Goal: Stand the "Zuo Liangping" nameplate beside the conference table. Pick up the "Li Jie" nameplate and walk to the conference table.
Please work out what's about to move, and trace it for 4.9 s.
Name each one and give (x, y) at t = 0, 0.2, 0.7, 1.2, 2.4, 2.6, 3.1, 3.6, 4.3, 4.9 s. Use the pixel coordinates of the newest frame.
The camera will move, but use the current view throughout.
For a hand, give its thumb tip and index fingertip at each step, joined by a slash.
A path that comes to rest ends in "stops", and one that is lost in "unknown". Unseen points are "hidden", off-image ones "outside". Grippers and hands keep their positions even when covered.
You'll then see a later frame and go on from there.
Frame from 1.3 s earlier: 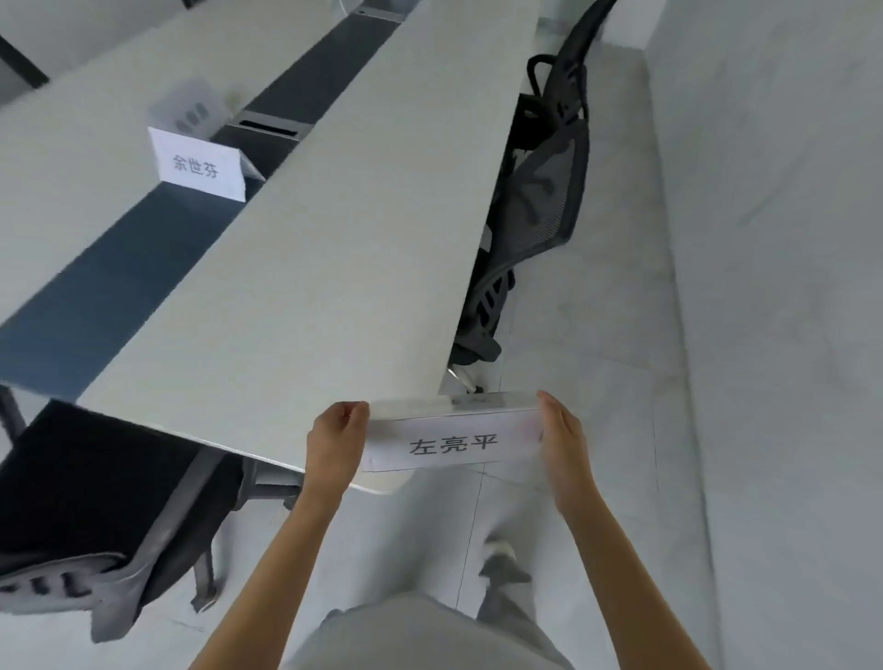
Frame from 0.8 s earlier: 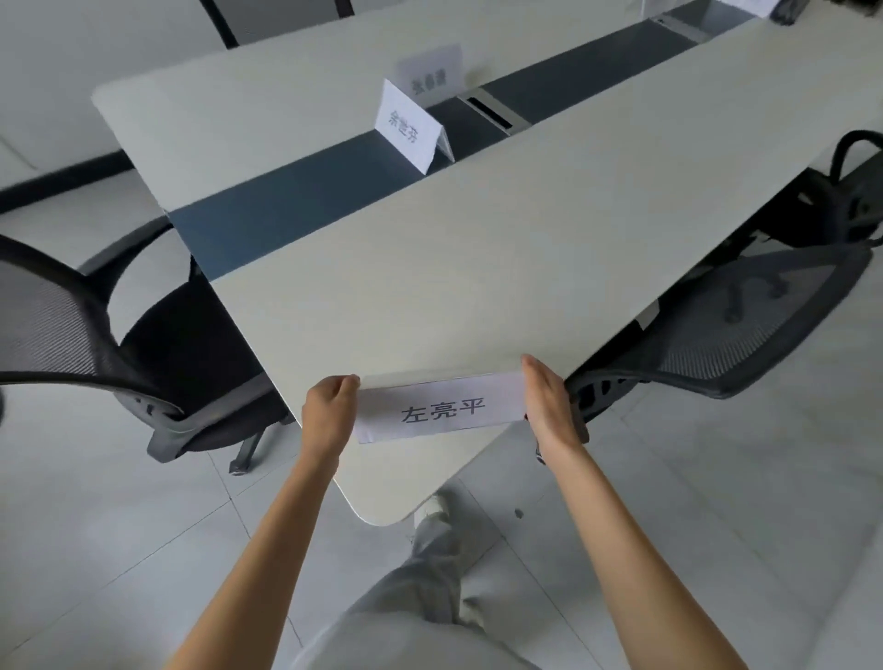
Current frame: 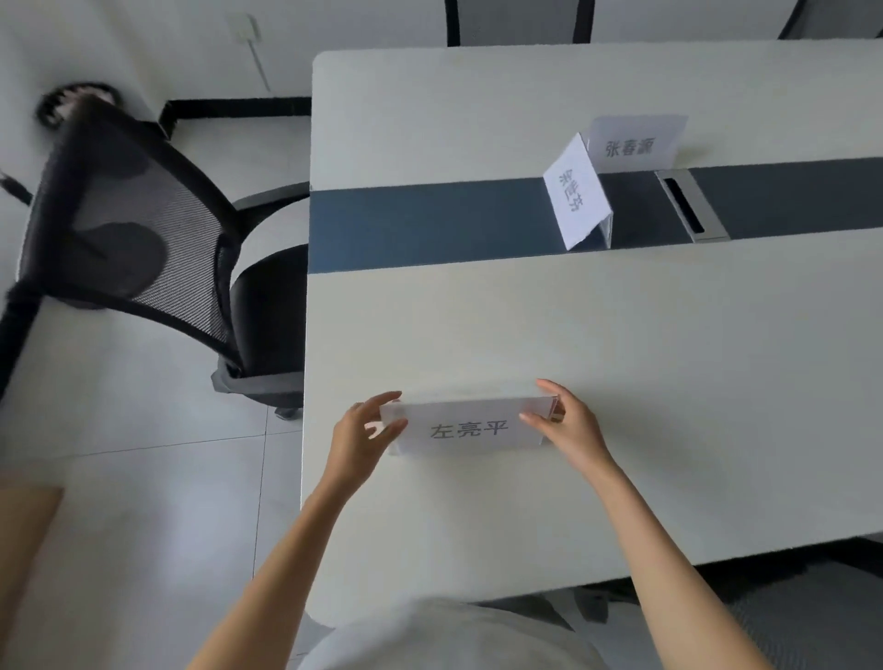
white "Zuo Liangping" (左亮平) nameplate: (468, 426) (472, 421) (598, 381) (703, 374) (709, 282) (704, 265) (707, 253) stops
white "Li Jie" (李杰) nameplate: hidden hidden (454, 405) (454, 405) (454, 405) (454, 405) (454, 405) (454, 405) (445, 440) outside
left hand: (407, 423)/(405, 397) (403, 411)/(403, 391) (529, 353)/(530, 330) (644, 353)/(636, 338) (654, 315)/(643, 288) (656, 301)/(648, 277) (651, 294)/(640, 275) (476, 323)/(496, 314) (366, 457)/(388, 444) (385, 597)/(411, 610)
right hand: (519, 415)/(533, 384) (525, 413)/(532, 389) (659, 386)/(672, 359) (752, 373)/(759, 356) (759, 314)/(750, 290) (747, 304)/(741, 279) (745, 300)/(745, 276) (559, 391)/(548, 361) (490, 461)/(494, 426) outside

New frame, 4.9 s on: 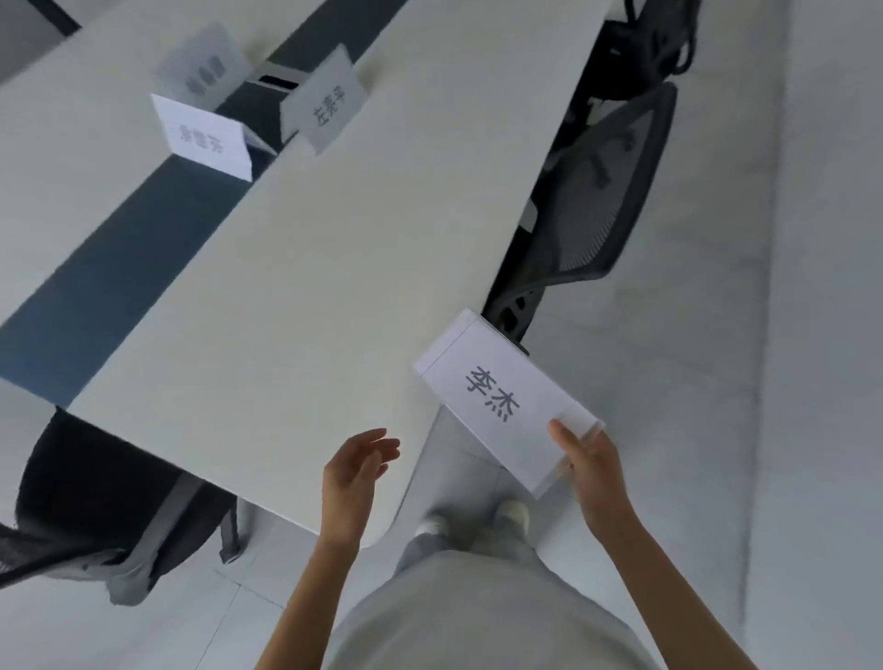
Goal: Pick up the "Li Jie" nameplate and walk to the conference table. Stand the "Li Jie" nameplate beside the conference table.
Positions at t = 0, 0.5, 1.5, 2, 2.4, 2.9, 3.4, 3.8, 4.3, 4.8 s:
white "Li Jie" (李杰) nameplate: (499, 399) (757, 511) (847, 121) (789, 10) outside outside outside outside outside outside
left hand: (374, 454)/(390, 434) (623, 411)/(651, 411) (759, 106)/(779, 96) outside outside outside outside outside outside outside
right hand: (542, 425)/(540, 418) (792, 569)/(823, 621) outside (822, 12)/(820, 13) outside outside outside outside outside outside

